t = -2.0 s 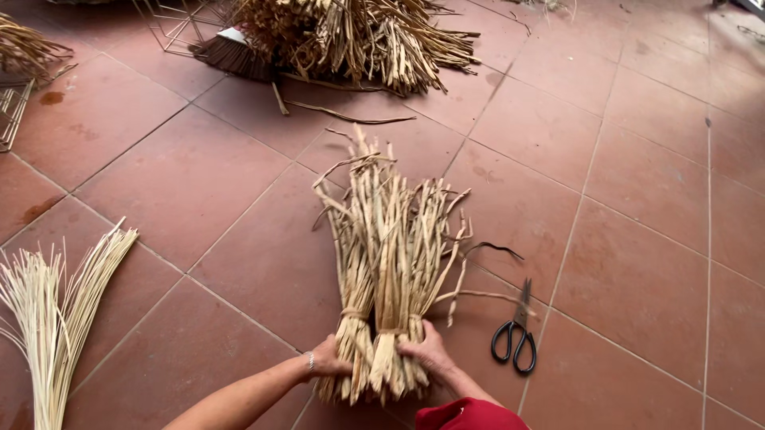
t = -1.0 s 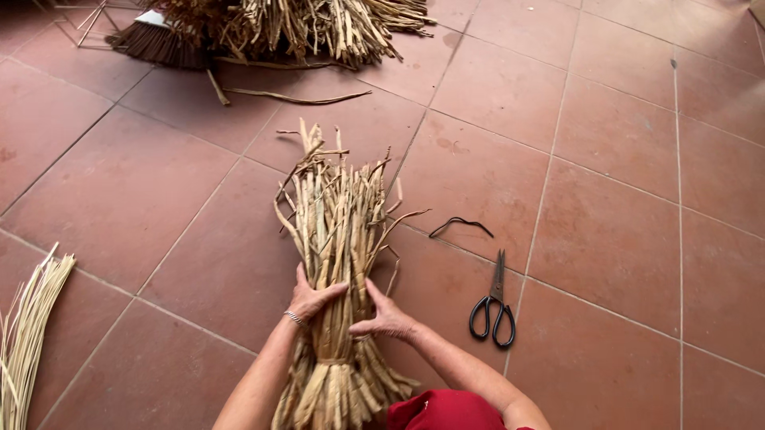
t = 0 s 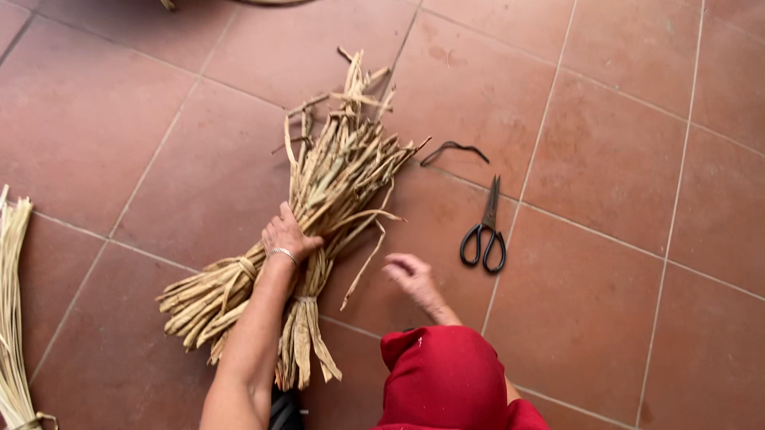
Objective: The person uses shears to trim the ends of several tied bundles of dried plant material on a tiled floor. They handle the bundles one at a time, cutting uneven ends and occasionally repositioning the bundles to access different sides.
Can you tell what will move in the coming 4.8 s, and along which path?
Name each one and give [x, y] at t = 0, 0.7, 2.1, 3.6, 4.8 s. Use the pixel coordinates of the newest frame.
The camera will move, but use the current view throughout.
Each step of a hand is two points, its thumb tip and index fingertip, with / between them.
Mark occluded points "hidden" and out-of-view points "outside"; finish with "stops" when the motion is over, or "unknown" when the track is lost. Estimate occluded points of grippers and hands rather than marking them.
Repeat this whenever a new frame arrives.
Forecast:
black-handled metal shears: [486, 229] [482, 236] [404, 234] [312, 200] [267, 242]
large tied bundle of dried stalks: [305, 221] [268, 163] [251, 181] [233, 305] [202, 307]
medium tied bundle of dried stalks: [296, 209] [269, 187] [276, 175] stops
small tied bundle of dried stalks: [325, 245] [317, 168] [361, 142] stops
left hand: [323, 241]/[282, 200] [289, 173]/[231, 162] [240, 209]/[215, 170] [240, 355]/[198, 332] [213, 350]/[182, 328]
right hand: [387, 267]/[385, 256] [468, 259]/[487, 245] [398, 236]/[399, 233] [331, 199]/[329, 191] [288, 247]/[293, 233]

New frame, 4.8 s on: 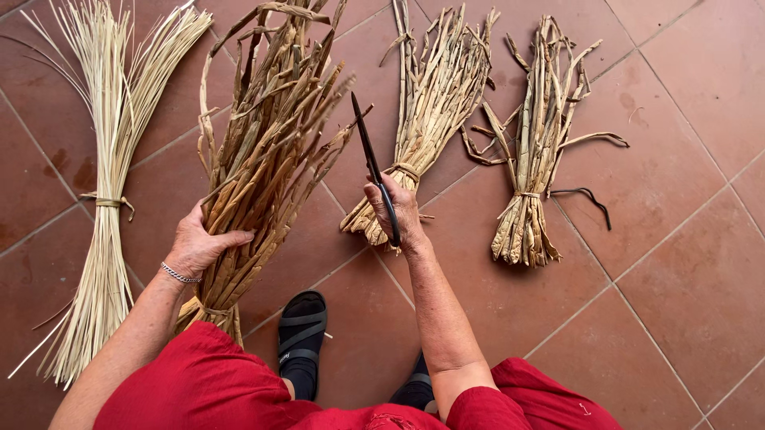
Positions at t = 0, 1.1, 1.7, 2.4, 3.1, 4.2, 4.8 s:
black-handled metal shears: [377, 177] [335, 209] [357, 191] [365, 178] [385, 165] [430, 138] [460, 112]
large tied bundle of dried stalks: [257, 191] [257, 179] [280, 180] [286, 179] [282, 183] [272, 191] [281, 195]
left hand: [248, 234]/[231, 198] [264, 222]/[218, 185] [273, 234]/[236, 194] [275, 239]/[241, 198] [268, 234]/[235, 195] [245, 240]/[231, 200] [254, 242]/[231, 204]
right hand: [366, 188]/[372, 177] [357, 215]/[322, 209] [363, 199]/[344, 191] [369, 190]/[352, 177] [393, 180]/[375, 163] [415, 153]/[420, 140] [454, 116]/[449, 133]

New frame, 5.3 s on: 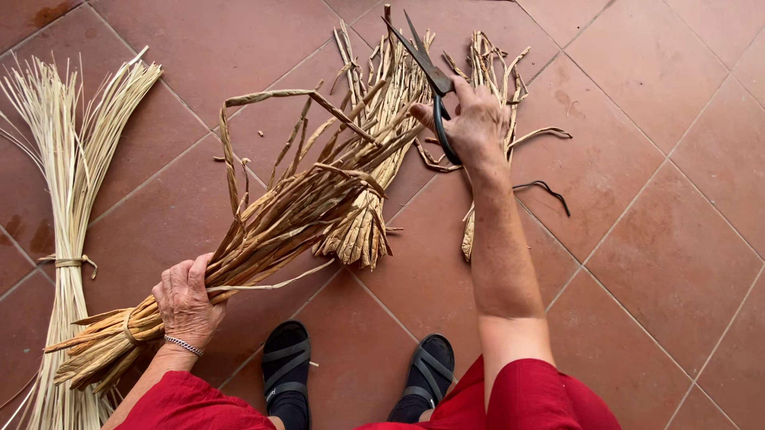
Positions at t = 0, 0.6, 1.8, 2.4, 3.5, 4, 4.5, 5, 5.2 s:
black-handled metal shears: [438, 86] [431, 99] [381, 128] [471, 126] [440, 152] [421, 145] [448, 150] [432, 150] [438, 155]
large tied bundle of dried stalks: [253, 239] [256, 244] [234, 241] [224, 189] [240, 204] stops
medium tied bundle of dried stalks: [385, 143] [385, 143] [385, 143] [385, 143] [357, 187] [343, 213] [338, 216] [334, 217] [339, 223]
left hand: [228, 292]/[210, 254] [228, 295]/[211, 260] [234, 284]/[201, 250] [254, 210]/[227, 179] [348, 202]/[331, 189] [307, 206]/[319, 211] [306, 221]/[315, 222] [298, 226]/[302, 217] [310, 227]/[310, 216]
right hand: [412, 112]/[452, 81] [410, 105]/[439, 118] [380, 138]/[373, 148] [483, 119]/[450, 126] [441, 130]/[423, 154] [426, 120]/[405, 140] [429, 147]/[431, 156] [417, 158]/[421, 144] [426, 160]/[425, 152]

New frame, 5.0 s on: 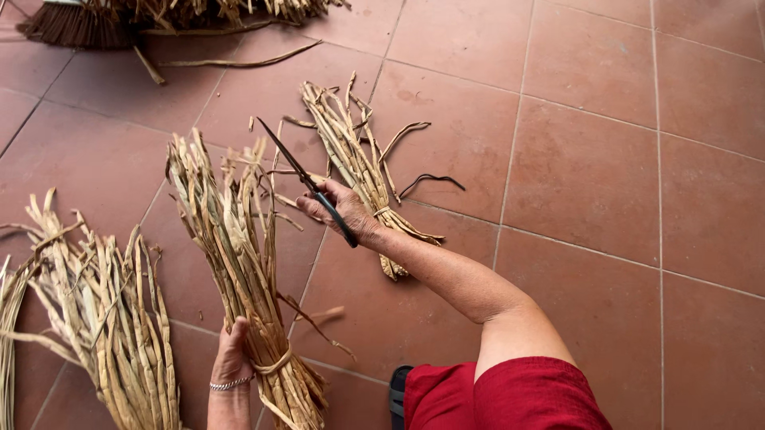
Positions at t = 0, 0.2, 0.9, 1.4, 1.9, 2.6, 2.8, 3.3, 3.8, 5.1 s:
black-handled metal shears: [313, 188] [323, 188] [364, 192] [368, 260] [360, 254] [360, 224] [357, 199] [338, 182] [341, 194] [342, 226]
medium tied bundle of dried stalks: [245, 293] [253, 296] [247, 289] [253, 314] [253, 308] [256, 306] [257, 302] [277, 301] [274, 300] [292, 295]
left hand: [246, 313]/[251, 302] [258, 307]/[257, 297] [258, 319]/[245, 305] [255, 321]/[254, 316] [258, 325]/[253, 316] [254, 329]/[260, 319] [255, 327]/[258, 315] [274, 334]/[273, 316] [266, 333]/[268, 316] [289, 230]/[265, 208]
right hand: [301, 201]/[304, 187] [313, 198]/[312, 192] [358, 200]/[364, 198] [365, 247]/[371, 271] [355, 233]/[357, 266] [353, 219]/[360, 239] [351, 207]/[359, 220] [329, 188]/[339, 195] [339, 193]/[343, 209] [344, 236]/[340, 235]

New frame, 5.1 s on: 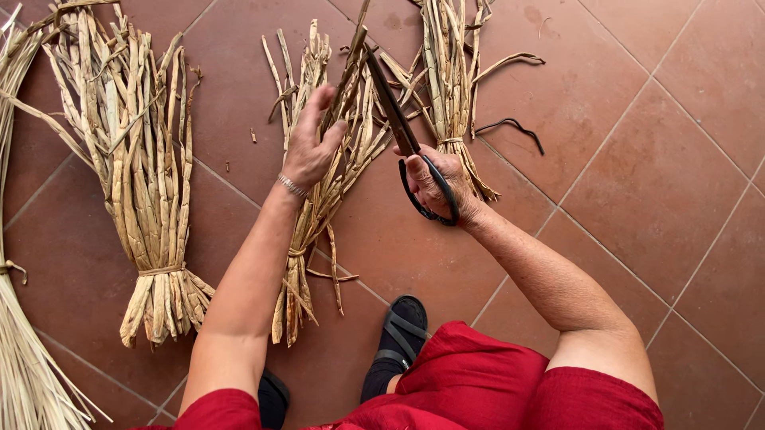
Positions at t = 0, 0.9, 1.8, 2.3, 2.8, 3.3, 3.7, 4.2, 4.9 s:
black-handled metal shears: [409, 146] [418, 142] [405, 159] [401, 206] [400, 142] [416, 136] [422, 159] [410, 161] [368, 150]
medium tied bundle of dried stalks: [320, 191] [320, 191] [280, 183] [291, 198] [296, 199] [289, 206] [272, 204] [256, 207] [253, 200]
left hand: [344, 123]/[328, 85] [331, 137]/[287, 106] [281, 194]/[272, 173] [277, 200]/[279, 186] [284, 204]/[284, 188] [273, 209]/[274, 188] [258, 207]/[256, 191] [270, 145]/[227, 118] [267, 121]/[271, 132]
right hand: [411, 159]/[398, 153] [414, 147]/[411, 158] [396, 184]/[399, 163] [391, 212]/[409, 219] [399, 146]/[392, 151] [406, 142]/[410, 159] [418, 158]/[423, 173] [409, 159]/[406, 176] [362, 179]/[378, 141]

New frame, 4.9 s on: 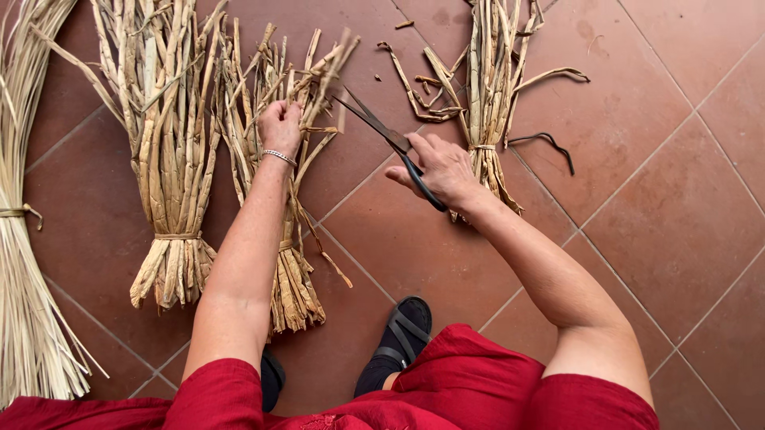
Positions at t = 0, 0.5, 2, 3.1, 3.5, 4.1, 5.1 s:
black-handled metal shears: [399, 146] [370, 120] [411, 117] [404, 116] [418, 112] [390, 160] [364, 154]
left hand: [300, 101]/[302, 113] [306, 116]/[305, 120] [317, 129]/[314, 124] [312, 130]/[309, 129] [277, 118]/[285, 127] [274, 127]/[261, 83] [320, 113]/[315, 116]
right hand: [389, 174]/[411, 138] [356, 135]/[384, 129] [395, 137]/[419, 125] [394, 132]/[408, 116] [411, 117]/[411, 131] [376, 151]/[394, 179] [357, 159]/[369, 172]

